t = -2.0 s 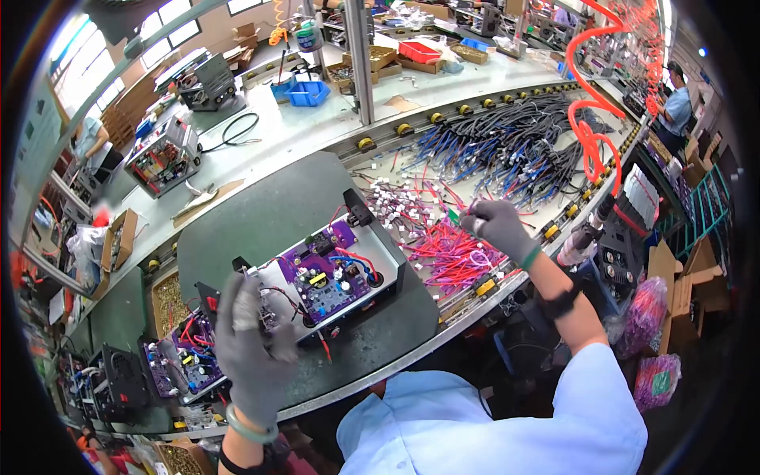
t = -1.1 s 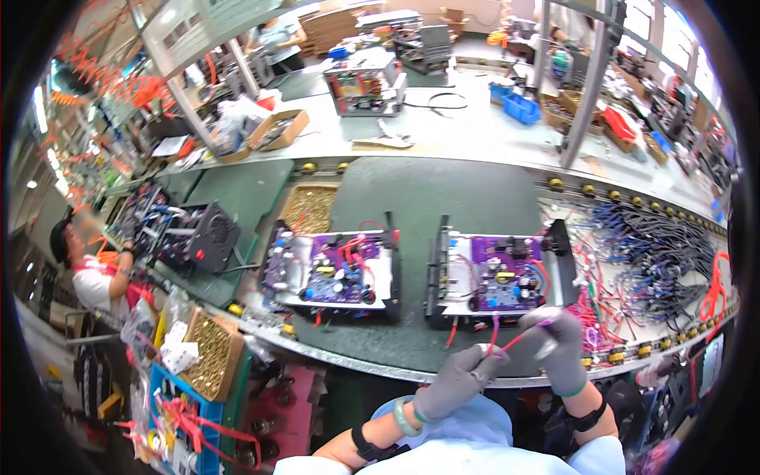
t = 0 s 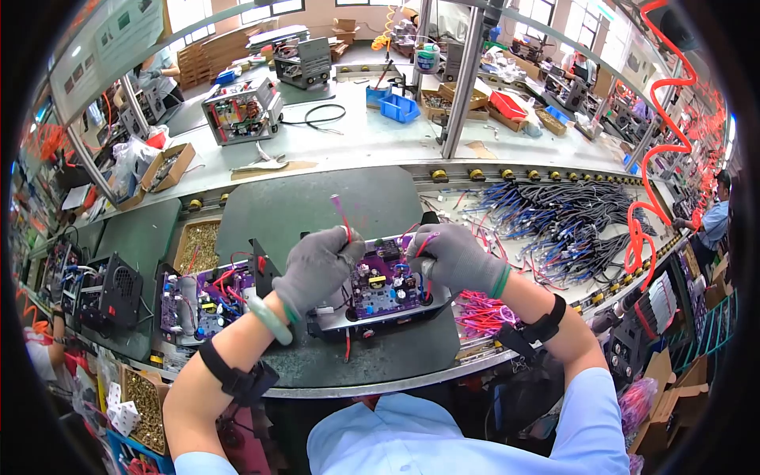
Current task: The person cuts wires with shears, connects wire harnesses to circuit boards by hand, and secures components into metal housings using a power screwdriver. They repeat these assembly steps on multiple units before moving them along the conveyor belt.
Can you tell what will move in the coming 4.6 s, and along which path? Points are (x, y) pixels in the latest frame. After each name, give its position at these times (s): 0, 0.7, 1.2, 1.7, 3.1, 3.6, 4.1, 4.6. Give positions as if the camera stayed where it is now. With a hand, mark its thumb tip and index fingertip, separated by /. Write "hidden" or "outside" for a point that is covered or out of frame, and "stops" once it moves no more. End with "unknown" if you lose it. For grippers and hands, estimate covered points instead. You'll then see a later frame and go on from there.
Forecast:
short red wire with purple terminals: (347, 228) (386, 260) (364, 248) (373, 251) (399, 229) (426, 221) (444, 244) (428, 228)
short red wire with purple terminals: (422, 247) (412, 256) (413, 257) (402, 257) (427, 219) (449, 209) (464, 228) (436, 229)
left hand: (360, 248)/(356, 250) (395, 275)/(402, 271) (378, 264)/(382, 261) (389, 269)/(386, 266) (397, 256)/(391, 257) (394, 263)/(396, 255) (410, 260)/(410, 252) (420, 238)/(413, 237)
right hand: (420, 264)/(415, 259) (419, 265)/(412, 258) (412, 269)/(409, 263) (408, 271)/(410, 264) (410, 247)/(411, 237) (410, 245)/(414, 237) (428, 239)/(429, 228) (437, 238)/(437, 234)

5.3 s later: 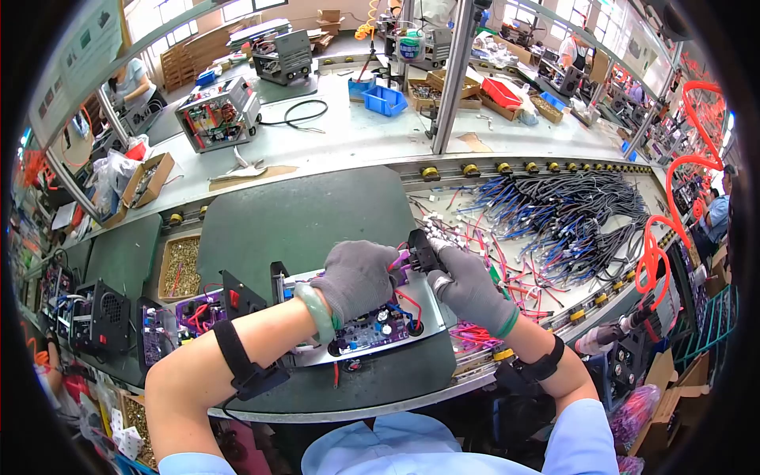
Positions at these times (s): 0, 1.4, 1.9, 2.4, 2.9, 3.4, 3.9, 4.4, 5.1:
short red wire with purple terminals: (395, 264) (381, 284) (368, 243) stops
short red wire with purple terminals: (401, 256) (390, 283) (373, 248) stops
black power cable with blue and red leads: hidden hidden hidden hidden hidden (530, 221) (524, 286) (445, 342) (247, 351)
left hand: (400, 274)/(388, 275) (398, 266)/(389, 275) (402, 263)/(393, 269) (301, 327)/(286, 285) (319, 340)/(306, 308) (313, 346)/(297, 312) (307, 340)/(285, 314) (280, 365)/(257, 320) (278, 433)/(265, 413)
right hand: (436, 275)/(427, 249) (434, 276)/(435, 238) (432, 280)/(430, 239) (439, 268)/(439, 237) (500, 251)/(497, 249) (515, 240)/(514, 230) (503, 304)/(497, 296) (420, 371)/(407, 354) (266, 366)/(248, 346)

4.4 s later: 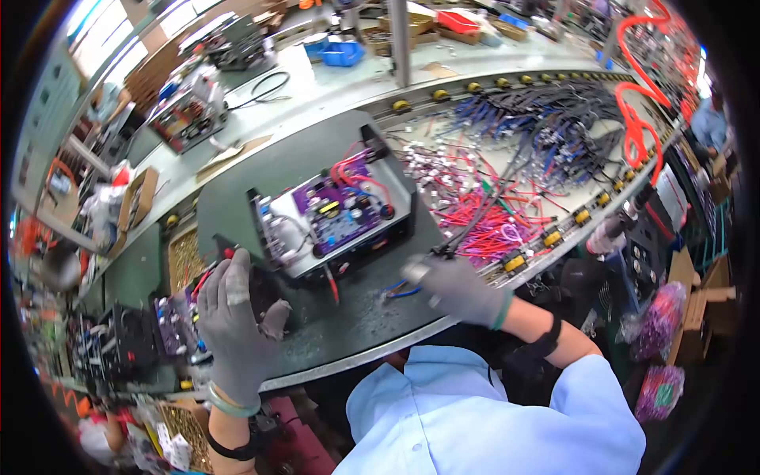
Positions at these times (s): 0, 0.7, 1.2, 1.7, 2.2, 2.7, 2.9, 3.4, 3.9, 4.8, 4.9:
black power cable with blue and red leads: (444, 253) (245, 297) (235, 297) (238, 295) (239, 298) (208, 316) (217, 312) (223, 306) (249, 296) stops
left hand: (277, 302)/(243, 256) (297, 384)/(278, 363) (223, 310)/(217, 288) (227, 308)/(226, 307) (230, 320)/(224, 309) (172, 312)/(174, 294) (175, 291)/(178, 279) (188, 265)/(192, 266) (206, 284)/(202, 285) (214, 291)/(209, 287) (214, 292)/(209, 287)
right hand: (426, 289)/(409, 273) (266, 308)/(244, 291) (257, 299)/(237, 289) (265, 294)/(253, 285) (264, 297)/(256, 289) (210, 282)/(188, 275) (183, 271)/(157, 253) (193, 264)/(180, 250) (232, 264)/(225, 247) (222, 269)/(238, 256) (223, 269)/(238, 256)

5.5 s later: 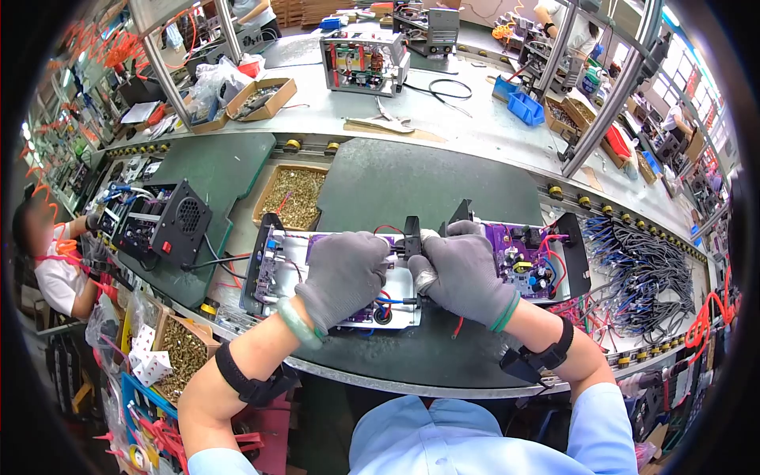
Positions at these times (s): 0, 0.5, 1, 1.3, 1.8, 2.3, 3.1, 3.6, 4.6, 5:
black power cable with blue and red leads: (418, 302) (423, 306) (434, 303) (433, 300) (435, 306) (433, 303) (429, 301) (430, 300) (538, 315) (538, 315)
black power cable with blue and red leads: hidden hidden hidden hidden hidden hidden hidden hidden (557, 345) (615, 314)
left hand: (376, 267)/(378, 263) (389, 265)/(386, 257) (386, 262)/(381, 256) (390, 258)/(386, 253) (393, 263)/(387, 255) (386, 257)/(380, 254) (386, 257)/(381, 252) (379, 264)/(376, 259) (521, 378)/(537, 360) (595, 324)/(613, 309)
right hand: (419, 260)/(431, 253) (422, 263)/(417, 245) (436, 257)/(429, 232) (434, 260)/(431, 247) (435, 264)/(432, 250) (418, 255)/(434, 254) (418, 253)/(433, 256) (417, 252)/(432, 254) (552, 355)/(552, 336) (610, 329)/(617, 309)

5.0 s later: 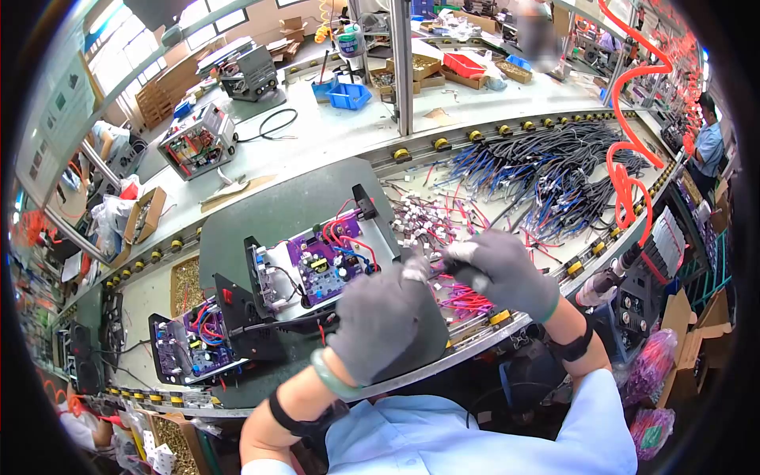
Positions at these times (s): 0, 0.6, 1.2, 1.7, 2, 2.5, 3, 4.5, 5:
black power cable with blue and red leads: (442, 262) (391, 233) (392, 241) (400, 237) (400, 235) (386, 242) stops
left hand: (407, 290)/(420, 263) (377, 245)/(378, 225) (375, 260)/(376, 245) (335, 288)/(340, 265) (324, 251)/(326, 231) (361, 206)/(362, 205) (364, 211)/(344, 182) (346, 225)/(340, 228) (352, 233)/(347, 229)
right hand: (458, 277)/(447, 253) (408, 231)/(400, 219) (418, 241)/(410, 237) (433, 250)/(434, 238) (421, 273)/(425, 242) (371, 207)/(346, 172) (373, 210)/(341, 181) (374, 220)/(370, 202) (372, 223)/(374, 209)

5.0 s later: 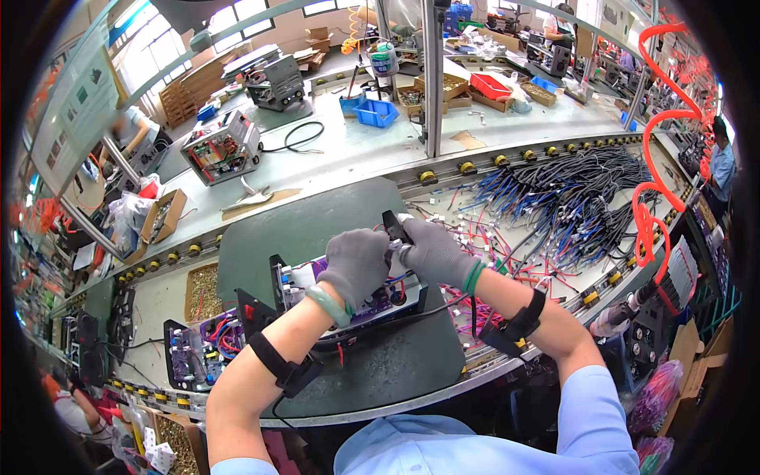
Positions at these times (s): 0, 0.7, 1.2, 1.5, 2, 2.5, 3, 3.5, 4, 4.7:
black metal housing with purple circuit board: (354, 290) (354, 290) (354, 290) (354, 290) (354, 290) (352, 289) (335, 299) (318, 240) (335, 298) (351, 314)
black metal housing with purple circuit board: (218, 347) (218, 347) (218, 347) (218, 347) (218, 347) (218, 347) (236, 340) (236, 300) (258, 349) (254, 362)
black power cable with blue and red leads: (410, 274) (413, 272) (411, 276) (473, 312) (472, 316) (466, 311) (466, 311) (466, 311) hidden hidden
left hand: (380, 259)/(376, 255) (374, 251)/(367, 252) (374, 255)/(371, 254) (375, 250)/(367, 254) (379, 256)/(377, 254) (293, 264)/(297, 242) (230, 385)/(213, 365) (198, 317)/(199, 324) (218, 367)/(218, 375) (186, 435)/(177, 423)
right hand: (401, 250)/(403, 236) (397, 241)/(398, 226) (403, 246)/(402, 231) (404, 244)/(402, 228) (401, 246)/(401, 224) (403, 239)/(401, 228) (364, 333)/(337, 311) (319, 213)/(323, 198) (355, 261)/(352, 241) (454, 312)/(449, 275)

